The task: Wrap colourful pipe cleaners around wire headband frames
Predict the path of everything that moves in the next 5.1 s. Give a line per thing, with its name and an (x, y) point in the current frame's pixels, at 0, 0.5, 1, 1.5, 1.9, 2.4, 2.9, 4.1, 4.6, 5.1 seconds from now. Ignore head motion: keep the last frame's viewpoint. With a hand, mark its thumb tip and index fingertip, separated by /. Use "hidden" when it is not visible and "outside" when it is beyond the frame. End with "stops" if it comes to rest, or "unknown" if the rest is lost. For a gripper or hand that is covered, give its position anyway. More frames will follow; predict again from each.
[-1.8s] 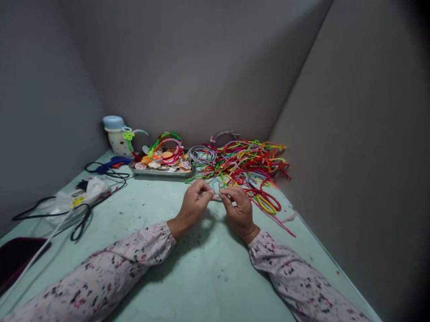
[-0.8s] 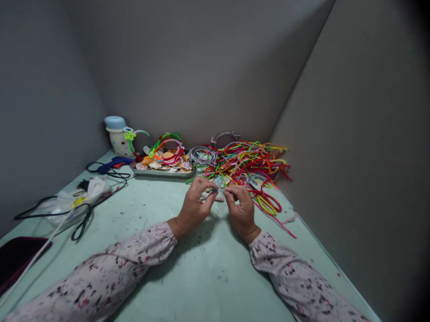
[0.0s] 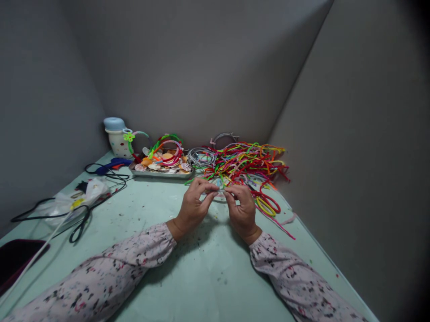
wire headband partly wrapped in pastel pipe cleaners: (220, 197) (223, 190) (223, 190) (209, 182) (203, 214) (200, 213) (203, 221) (200, 224) stops
light blue pipe cleaner: (220, 183) (221, 183) (223, 184) (222, 185) (221, 190) (229, 217) (241, 220) (223, 236) (214, 240) (195, 236)
left hand: (216, 192)/(218, 189) (217, 190)/(219, 186) (218, 190)/(220, 187) (209, 183)/(211, 180) (212, 186)/(212, 186) (208, 188)/(208, 188) (213, 194)/(213, 193) (215, 197)/(214, 199) (214, 200)/(214, 201) (215, 200)/(212, 204)
right hand: (227, 194)/(225, 191) (230, 191)/(226, 186) (231, 190)/(227, 185) (240, 185)/(238, 179) (232, 188)/(223, 190) (227, 200)/(221, 201) (223, 196)/(220, 187) (226, 197)/(223, 193) stops

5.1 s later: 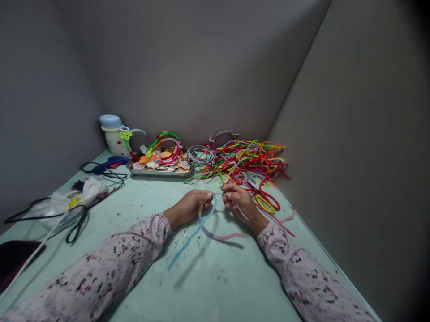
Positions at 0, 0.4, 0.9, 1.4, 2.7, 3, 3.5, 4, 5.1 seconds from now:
light blue pipe cleaner: (195, 233) (210, 239) (210, 238) (194, 232) (181, 193) (181, 188) (184, 198) (190, 180) (207, 164)

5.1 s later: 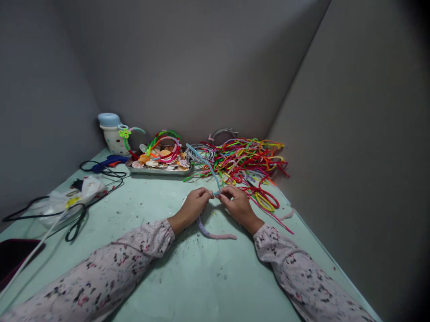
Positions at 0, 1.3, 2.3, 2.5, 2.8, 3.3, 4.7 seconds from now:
wire headband partly wrapped in pastel pipe cleaners: (200, 224) (204, 230) (205, 222) (205, 222) (207, 218) stops
light blue pipe cleaner: (207, 164) (202, 160) (199, 162) (200, 166) (199, 161) (202, 173) (207, 184)
right hand: (219, 195)/(219, 196) (218, 193)/(221, 194) (218, 191)/(221, 194) (219, 192)/(222, 195) (221, 190)/(223, 195) stops

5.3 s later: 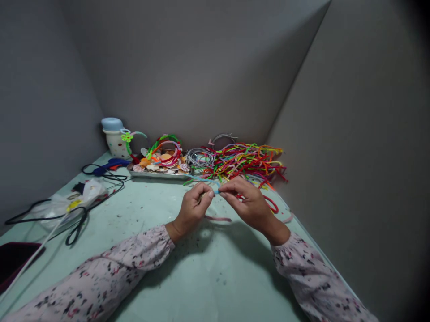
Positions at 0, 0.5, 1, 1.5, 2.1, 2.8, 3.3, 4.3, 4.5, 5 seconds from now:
wire headband partly wrapped in pastel pipe cleaners: (207, 217) (206, 215) (207, 213) (207, 212) (209, 209) (208, 182) (202, 183) (190, 186) stops
light blue pipe cleaner: (212, 185) (208, 183) (214, 190) (215, 192) (217, 193) (213, 183) (205, 172) (202, 187) stops
left hand: (212, 192)/(211, 199) (211, 191)/(209, 201) (212, 192)/(208, 201) (213, 192)/(208, 201) (213, 193)/(209, 202) (210, 188)/(210, 190) (208, 188)/(201, 180) (213, 199)/(211, 206) stops
right hand: (224, 194)/(220, 193) (222, 196)/(217, 193) (221, 196)/(218, 194) (222, 195)/(219, 194) (222, 195)/(220, 196) (231, 178)/(225, 188) (230, 181)/(230, 189) (218, 198)/(218, 196) (214, 202)/(215, 199) (214, 202)/(215, 201)

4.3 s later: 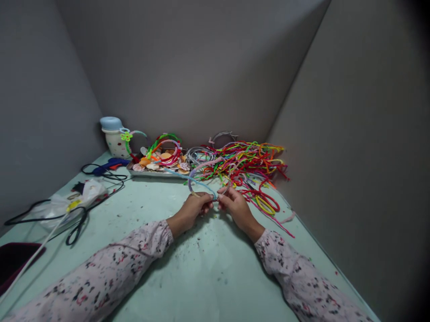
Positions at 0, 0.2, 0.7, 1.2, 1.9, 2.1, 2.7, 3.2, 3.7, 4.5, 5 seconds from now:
wire headband partly wrapped in pastel pipe cleaners: (191, 184) (191, 185) (192, 185) (192, 186) (195, 192) (196, 194) (195, 192) (196, 193) (197, 195) stops
light blue pipe cleaner: (203, 184) (204, 185) (202, 184) (199, 183) (208, 191) (209, 193) (209, 192) (210, 193) (211, 195) (216, 201) (216, 203)
right hand: (219, 195)/(219, 194) (216, 200)/(217, 197) (215, 200)/(216, 199) (215, 199)/(215, 198) (217, 201)/(216, 202) (217, 201)/(217, 204) (217, 201)/(217, 201) stops

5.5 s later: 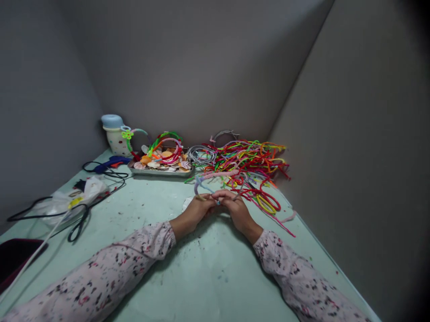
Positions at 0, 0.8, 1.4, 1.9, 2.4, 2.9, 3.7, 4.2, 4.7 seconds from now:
light blue pipe cleaner: (212, 192) (218, 186) (203, 181) (203, 179) (202, 179) (203, 181) stops
right hand: (220, 199)/(214, 198) (214, 203)/(215, 184) (220, 197)/(220, 196) (220, 201)/(220, 204) (221, 200)/(220, 206) (220, 200)/(220, 196) (219, 199)/(218, 196) stops

